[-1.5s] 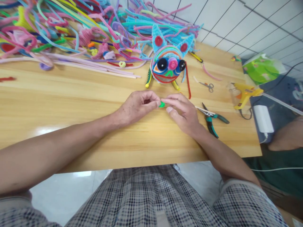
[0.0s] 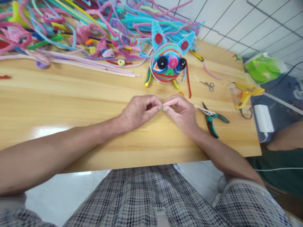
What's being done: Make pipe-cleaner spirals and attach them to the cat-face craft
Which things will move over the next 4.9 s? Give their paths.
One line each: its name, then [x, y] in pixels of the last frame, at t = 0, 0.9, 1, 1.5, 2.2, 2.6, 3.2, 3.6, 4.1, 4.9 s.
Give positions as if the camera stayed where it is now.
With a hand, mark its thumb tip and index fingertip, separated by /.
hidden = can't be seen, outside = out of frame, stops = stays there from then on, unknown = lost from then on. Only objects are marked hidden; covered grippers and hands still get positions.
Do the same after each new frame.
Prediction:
left hand: [160, 108]/[159, 111] [160, 107]/[159, 111] [160, 107]/[159, 111] [159, 108]/[159, 112] [160, 108]/[159, 111] [160, 107]/[158, 110] [161, 103]/[159, 106] [163, 105]/[160, 109] [161, 104]/[160, 109] [161, 102]/[159, 108]

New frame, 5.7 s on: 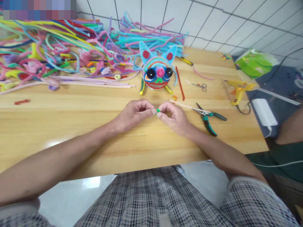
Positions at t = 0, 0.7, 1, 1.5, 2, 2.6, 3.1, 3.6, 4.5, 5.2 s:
green pipe-cleaner spiral: [158, 111] [157, 109] [159, 108] [158, 110] [157, 110] [153, 109] [153, 107] [153, 105] [155, 111] [155, 113]
yellow hot glue gun: [241, 88] [241, 88] [241, 88] [241, 88] [241, 88] [241, 88] [241, 88] [241, 86] [204, 53] [192, 58]
left hand: [160, 112]/[153, 115] [159, 107]/[152, 114] [160, 110]/[156, 110] [158, 117]/[159, 108] [156, 114]/[157, 110] [150, 111]/[152, 110] [151, 109]/[152, 106] [153, 109]/[153, 105] [151, 112]/[153, 113] [151, 112]/[155, 114]
right hand: [156, 114]/[160, 114] [157, 113]/[156, 109] [157, 110]/[159, 105] [157, 112]/[162, 108] [156, 112]/[160, 109] [164, 104]/[165, 105] [239, 99]/[250, 102] [227, 88]/[237, 94] [193, 67]/[198, 69] [186, 71]/[189, 73]

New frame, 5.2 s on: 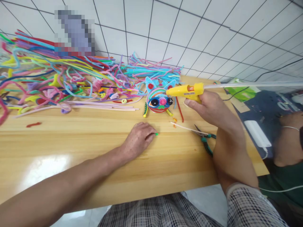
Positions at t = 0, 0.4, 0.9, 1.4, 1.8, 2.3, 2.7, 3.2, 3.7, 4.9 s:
green pipe-cleaner spiral: [157, 134] [156, 134] [156, 134] [157, 134] [157, 134] [156, 134] [157, 134] [157, 134] [157, 128] [162, 92]
yellow hot glue gun: [189, 91] [188, 91] [188, 91] [188, 91] [188, 91] [188, 91] [191, 90] [250, 80] [230, 111] [230, 111]
left hand: [153, 133]/[156, 135] [154, 134]/[156, 135] [154, 134]/[156, 134] [154, 134]/[156, 135] [154, 134]/[156, 135] [154, 134]/[156, 135] [154, 134]/[156, 135] [154, 133]/[155, 136] [154, 128]/[153, 129] [161, 92]/[156, 92]
right hand: [185, 101]/[187, 101] [185, 101]/[187, 101] [185, 101]/[187, 100] [185, 101]/[186, 101] [185, 101]/[187, 101] [185, 101]/[186, 100] [185, 100]/[188, 101] [228, 89]/[222, 90] [220, 116]/[221, 117] [219, 122]/[221, 118]

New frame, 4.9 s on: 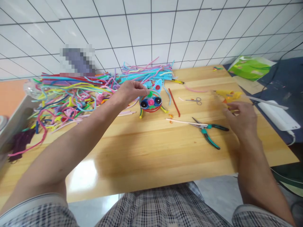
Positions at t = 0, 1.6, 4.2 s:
green pipe-cleaner spiral: [150, 93] [149, 101] [152, 101]
right hand: [223, 110]/[225, 106] [153, 97]/[159, 92] [182, 72]/[175, 82]

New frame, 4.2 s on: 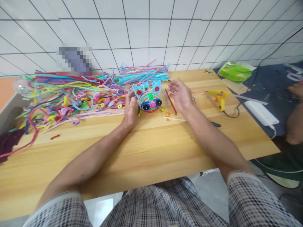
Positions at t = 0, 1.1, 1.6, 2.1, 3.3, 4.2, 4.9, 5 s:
tangle of pink and lilac pipe cleaners: [114, 88] [114, 88] [114, 88] [114, 88] [114, 88] [111, 87] [108, 84] [107, 84]
left hand: [131, 98]/[136, 92] [153, 108]/[152, 113] [171, 134]/[173, 133] [175, 135]/[168, 141] [125, 114]/[126, 117] [113, 95]/[114, 99] [106, 87]/[103, 90] [104, 86]/[99, 88]
right hand: [178, 72]/[171, 82] [184, 76]/[163, 88] [191, 74]/[179, 83] [217, 84]/[199, 92] [144, 148]/[140, 153] [142, 149]/[141, 153] stops

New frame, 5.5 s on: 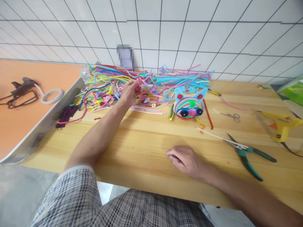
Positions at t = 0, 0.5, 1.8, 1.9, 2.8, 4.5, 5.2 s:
tangle of pink and lilac pipe cleaners: [146, 83] [146, 85] [149, 89] [150, 90] [148, 97] [141, 95] [141, 95]
left hand: [142, 79]/[137, 84] [143, 85]/[141, 86] [149, 88]/[146, 92] [147, 85]/[147, 90] [149, 89]/[150, 87] unknown
right hand: [170, 155]/[167, 158] [170, 153]/[167, 156] [149, 94]/[153, 93] [150, 95]/[152, 92] [149, 100]/[152, 100] [155, 126]/[156, 118] [155, 128]/[153, 127]

